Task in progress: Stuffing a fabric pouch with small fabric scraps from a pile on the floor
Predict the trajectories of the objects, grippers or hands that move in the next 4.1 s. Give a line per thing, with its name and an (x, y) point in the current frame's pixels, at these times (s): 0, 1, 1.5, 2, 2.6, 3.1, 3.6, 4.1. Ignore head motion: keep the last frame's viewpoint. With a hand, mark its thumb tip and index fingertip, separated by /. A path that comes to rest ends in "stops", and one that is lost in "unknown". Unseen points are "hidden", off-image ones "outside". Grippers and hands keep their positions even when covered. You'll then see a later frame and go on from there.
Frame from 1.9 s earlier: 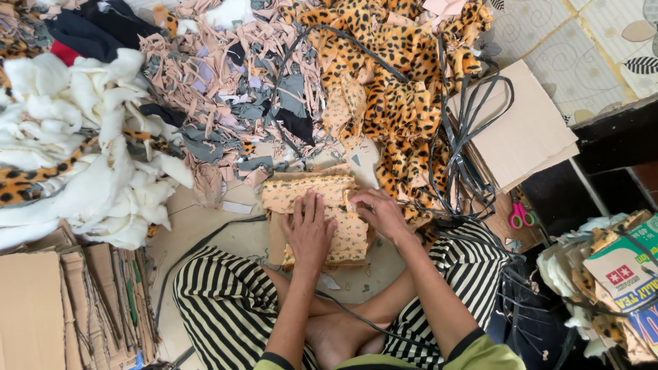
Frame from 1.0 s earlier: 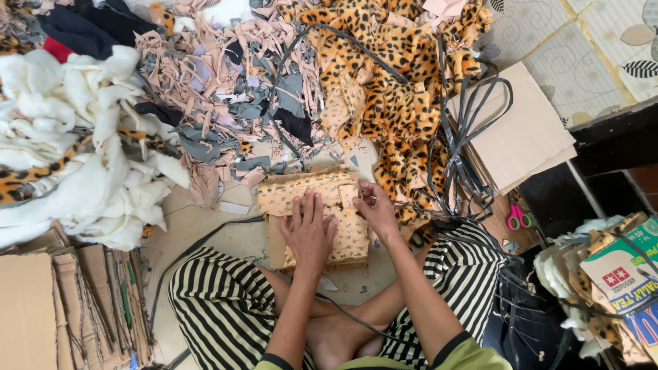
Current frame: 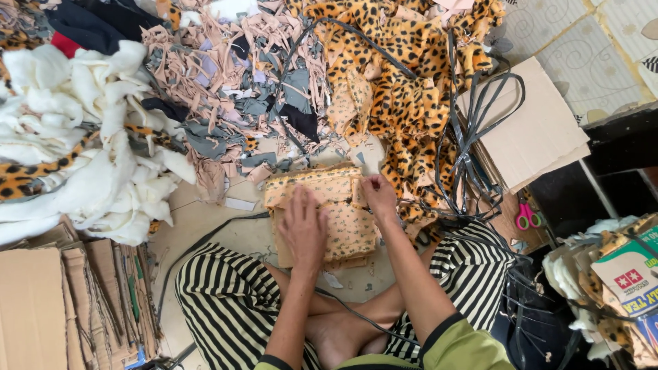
narrow leopard-print scrap: hidden hidden hidden hidden (325, 198) (288, 235) (286, 243) (293, 239)
left hand: (325, 209)/(311, 191) (275, 199)/(269, 196) (273, 208)/(264, 205) (269, 202)/(255, 195) (289, 187)/(320, 194) (293, 227)/(288, 210) (300, 209)/(303, 200) (282, 229)/(275, 222)
right hand: (364, 181)/(363, 182) (361, 191)/(370, 181) (368, 177)/(368, 168) (371, 162)/(366, 151) (324, 201)/(318, 192) (283, 267)/(289, 266) (286, 265)/(290, 266) (322, 215)/(319, 208)

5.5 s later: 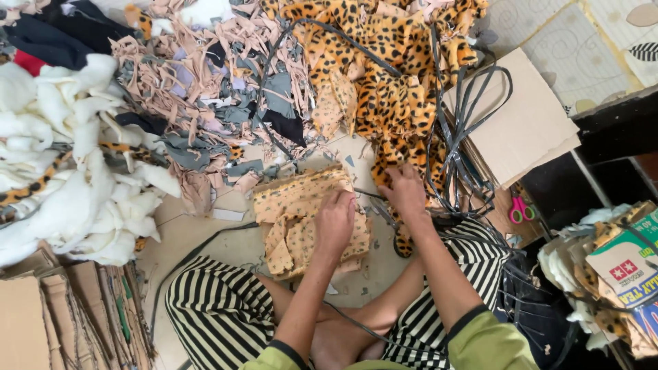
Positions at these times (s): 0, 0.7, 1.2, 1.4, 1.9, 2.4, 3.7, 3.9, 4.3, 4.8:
wide leopard-print fabric piece: (389, 181) (403, 219) (402, 193) (405, 196) (345, 205) (311, 218) (308, 213) stops
left hand: (355, 203)/(354, 202) (408, 248)/(404, 243) (404, 221)/(391, 214) (426, 219)/(387, 187) (340, 214)/(334, 211) (281, 231)/(270, 229) (307, 223)/(283, 203) (309, 223)/(284, 205) (275, 226)/(258, 220) (273, 232)/(263, 231)
right hand: (380, 187)/(388, 172) (396, 206)/(399, 202) (416, 180)/(415, 172) (415, 189)/(408, 180) (365, 209)/(371, 189) (339, 214)/(338, 209) (332, 203)/(327, 179) (376, 195)/(368, 194) (364, 212)/(368, 212) (350, 193)/(352, 194)

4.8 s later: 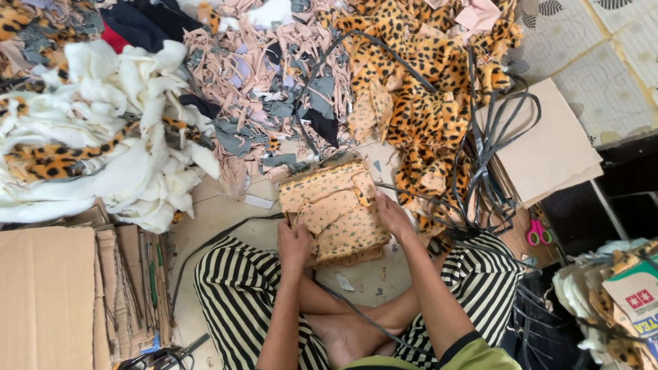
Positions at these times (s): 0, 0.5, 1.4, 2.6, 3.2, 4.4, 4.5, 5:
bunch of pink and grey fabric scraps: (237, 142) (237, 142) (244, 135) (278, 140) (329, 202) (332, 208) stops
grey fabric scrap: hidden hidden hidden (258, 128) (324, 201) (338, 196) (338, 191) (320, 166)
left hand: (299, 222)/(288, 221) (295, 216)/(282, 214) (249, 162)/(222, 151) (272, 137)/(267, 134) (330, 214)/(310, 203) (314, 215)/(313, 205) (318, 220)/(307, 197) (304, 165)/(309, 148)
right hand: (377, 192)/(376, 196) (373, 185)/(374, 188) (269, 155)/(252, 125) (305, 175)/(295, 162) (349, 234)/(340, 203) (343, 201)/(342, 190) (346, 192)/(344, 183) (349, 189)/(346, 169)

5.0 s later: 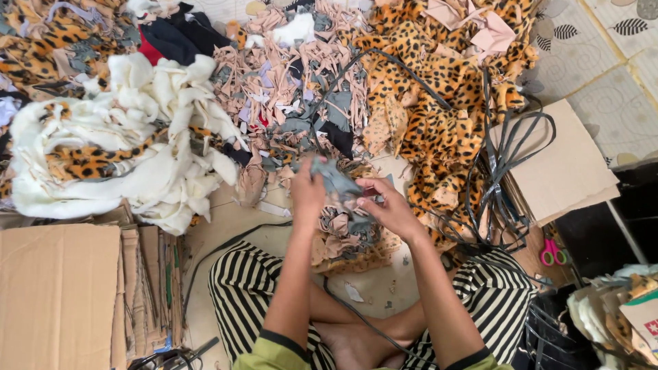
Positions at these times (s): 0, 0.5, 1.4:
bunch of pink and grey fabric scraps: (343, 222) (338, 212) (348, 196)
grey fabric scrap: (333, 178) (278, 147) (280, 151)
left hand: (318, 176)/(324, 160) (303, 178)/(288, 156) (367, 229)/(351, 199)
right hand: (361, 201)/(359, 182) (348, 223)/(343, 206) (287, 176)/(311, 167)

